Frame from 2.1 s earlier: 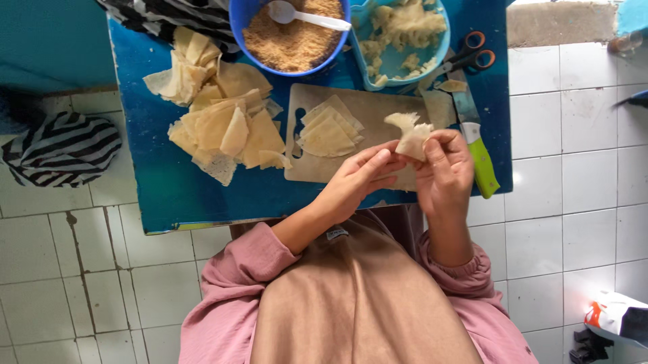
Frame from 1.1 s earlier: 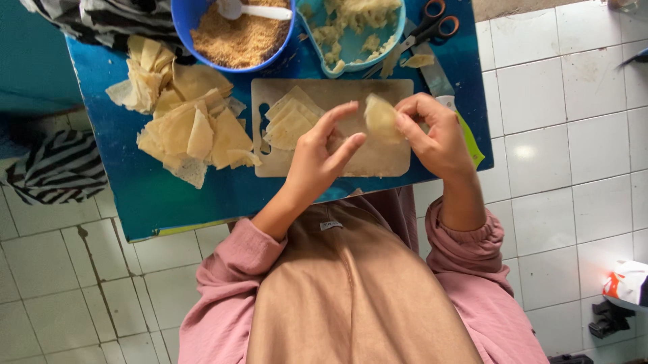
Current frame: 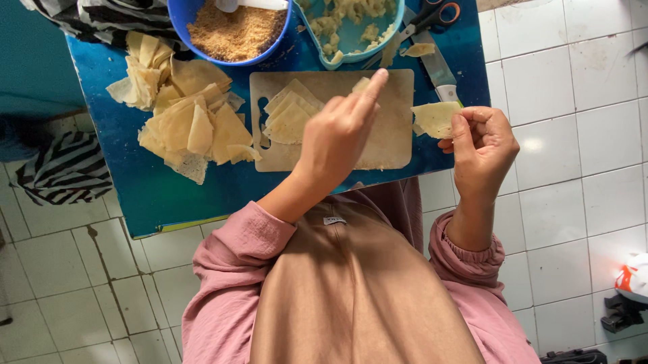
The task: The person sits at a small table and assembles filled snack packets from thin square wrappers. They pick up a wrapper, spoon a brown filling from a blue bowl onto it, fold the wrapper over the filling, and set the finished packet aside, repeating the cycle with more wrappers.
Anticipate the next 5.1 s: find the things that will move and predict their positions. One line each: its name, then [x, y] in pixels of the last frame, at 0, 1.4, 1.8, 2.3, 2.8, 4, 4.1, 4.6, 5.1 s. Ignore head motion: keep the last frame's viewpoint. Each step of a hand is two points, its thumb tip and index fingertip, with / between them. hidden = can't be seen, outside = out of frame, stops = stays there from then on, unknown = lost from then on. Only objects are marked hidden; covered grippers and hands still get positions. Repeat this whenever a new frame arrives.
thin fan-shaped wrapper: [361, 87] [369, 132] [371, 117] [367, 111] [367, 111] [367, 111] [364, 108] [377, 119] [376, 109]
torn wrapper piece: [436, 119] [446, 143] [445, 137] [384, 146] [367, 163] [367, 131] [367, 133] [379, 129] [381, 123]
small wrapper scrap: hidden hidden hidden hidden [419, 123] [428, 88] stops
left hand: [373, 110]/[381, 74] [357, 120]/[354, 108] [354, 96]/[358, 82] [376, 152]/[373, 138] [352, 170]/[356, 164] [360, 124]/[354, 112] [360, 123]/[353, 107] [364, 116]/[357, 101] [371, 117]/[348, 107]
right hand: [458, 113]/[460, 115] [459, 139]/[468, 140] [452, 140]/[468, 126] [388, 148]/[396, 130] [435, 109]/[430, 108] [383, 126]/[383, 110] [379, 124]/[380, 107] [356, 62]/[349, 44] [370, 65]/[367, 59]

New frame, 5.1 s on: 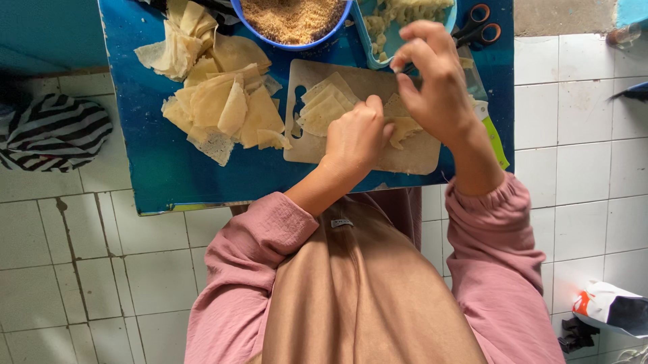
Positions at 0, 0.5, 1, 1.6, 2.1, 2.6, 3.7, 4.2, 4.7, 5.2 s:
white plastic spoon: [329, 0] [329, 0] [329, 0] [329, 0] outside outside [427, 136] [432, 83] outside outside
left hand: [393, 126]/[372, 113] [383, 125]/[367, 118] [380, 125]/[366, 114] [382, 116]/[382, 106] [395, 114]/[399, 102] [400, 120]/[407, 99] [381, 116]/[380, 95] [392, 119]/[389, 97] [395, 117]/[393, 107] [394, 123]/[403, 110]
right hand: [405, 77]/[405, 70] [424, 115]/[412, 89] [412, 119]/[393, 94] [420, 52]/[420, 42] outside outside [445, 159]/[442, 145] [466, 99]/[465, 91] [403, 10]/[401, 8] [418, 110]/[426, 109]

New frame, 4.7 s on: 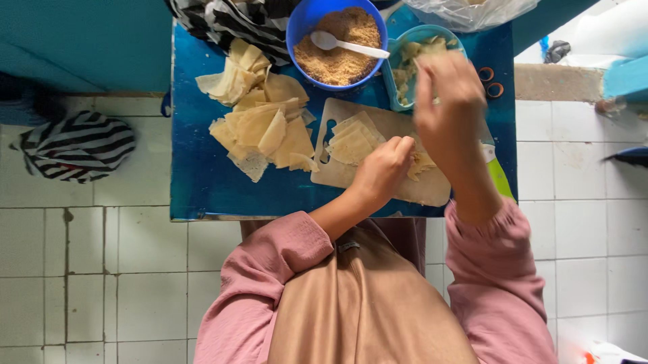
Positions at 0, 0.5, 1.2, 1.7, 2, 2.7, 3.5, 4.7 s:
thin fan-shaped wrapper: [420, 160] [416, 160] [412, 159] [409, 159] [409, 160] [408, 154] [407, 156] [407, 149]
left hand: [409, 158]/[409, 149] [409, 163]/[418, 152] [404, 165]/[409, 157] [394, 174]/[410, 152] [399, 163]/[401, 158] [403, 169]/[403, 164] [399, 164]/[397, 158] [398, 159]/[403, 153]
right hand: [425, 72]/[424, 71] [430, 154]/[437, 154] [419, 161]/[421, 155] [419, 172]/[415, 159] [420, 173]/[417, 161] [413, 162]/[419, 162] [412, 170]/[414, 163] [413, 153]/[416, 148]

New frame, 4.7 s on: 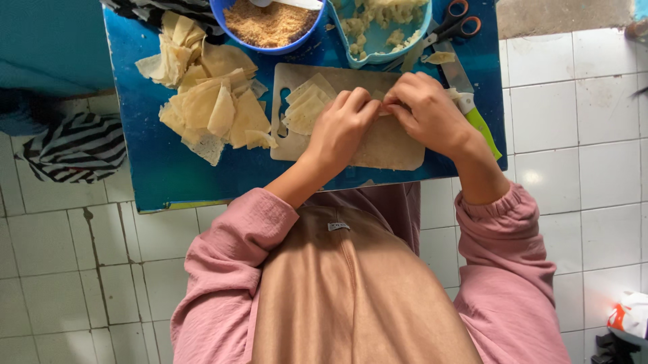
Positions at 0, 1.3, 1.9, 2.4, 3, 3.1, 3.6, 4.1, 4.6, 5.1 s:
thin fan-shaped wrapper: [381, 105] [375, 98] [376, 79] hidden hidden hidden hidden hidden hidden hidden
left hand: [371, 118]/[376, 109] [356, 109]/[365, 84] [305, 107]/[300, 81] [290, 81]/[280, 82] [301, 127]/[294, 115] [302, 140]/[294, 128] [317, 157]/[318, 139] [307, 112]/[307, 100] [312, 107]/[311, 95] [309, 106]/[316, 85]
right hand: [388, 108]/[391, 102] [387, 101]/[383, 91] [382, 90]/[381, 74] outside [384, 69]/[387, 45] [374, 71]/[379, 51] [384, 55]/[390, 42] [359, 99]/[326, 90] [368, 97]/[337, 81] [375, 88]/[349, 75]

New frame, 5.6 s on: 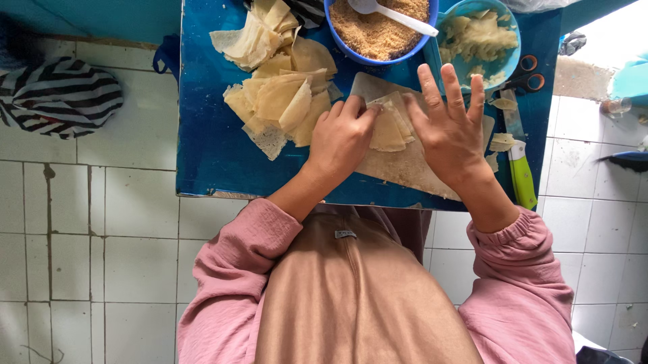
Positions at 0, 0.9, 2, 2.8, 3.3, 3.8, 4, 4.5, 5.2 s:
white plastic spoon: [393, 15] [393, 15] outside [411, 9] [462, 172] [436, 191] [455, 178] [387, 39] [387, 39]
thin fan-shaped wrapper: [389, 128] [384, 129] [429, 160] [430, 161] [427, 165] [433, 165] [434, 166] [434, 167] [428, 161]
left hand: [367, 124]/[379, 107] [369, 106]/[361, 103] [408, 159]/[404, 152] [409, 156]/[405, 151] [398, 165]/[403, 151] [408, 166]/[411, 145] [414, 168]/[417, 147] [412, 169]/[414, 156] [411, 175]/[412, 159]
right hand: [427, 113]/[408, 98] [404, 157]/[399, 149] outside outside [513, 184]/[492, 174] [451, 225]/[446, 215] [468, 211]/[465, 205] [445, 59]/[441, 54] [435, 166]/[433, 155]

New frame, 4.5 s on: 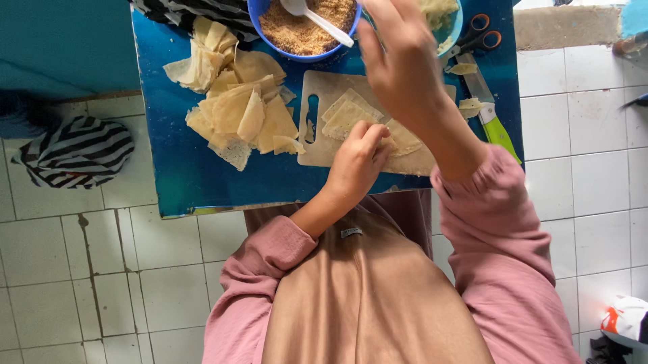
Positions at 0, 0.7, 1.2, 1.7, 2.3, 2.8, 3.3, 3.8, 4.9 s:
thin fan-shaped wrapper: [402, 140] [391, 136] [392, 139] [393, 134] [390, 132] [392, 130] [393, 128] [398, 123] hidden
left hand: [387, 148]/[386, 134] [387, 153]/[383, 138] [383, 162]/[386, 149] [386, 139]/[381, 135] [385, 141]/[380, 136] [381, 144]/[382, 137] [387, 134]/[381, 124] [377, 130]/[387, 116] [342, 101]/[335, 97]
right hand: [374, 28]/[370, 24] [408, 139]/[404, 129] [406, 160]/[401, 150] [397, 146]/[398, 142] [395, 142]/[397, 137] [397, 141]/[398, 133] [397, 136]/[397, 130] [402, 129]/[401, 117] outside/[449, 4]

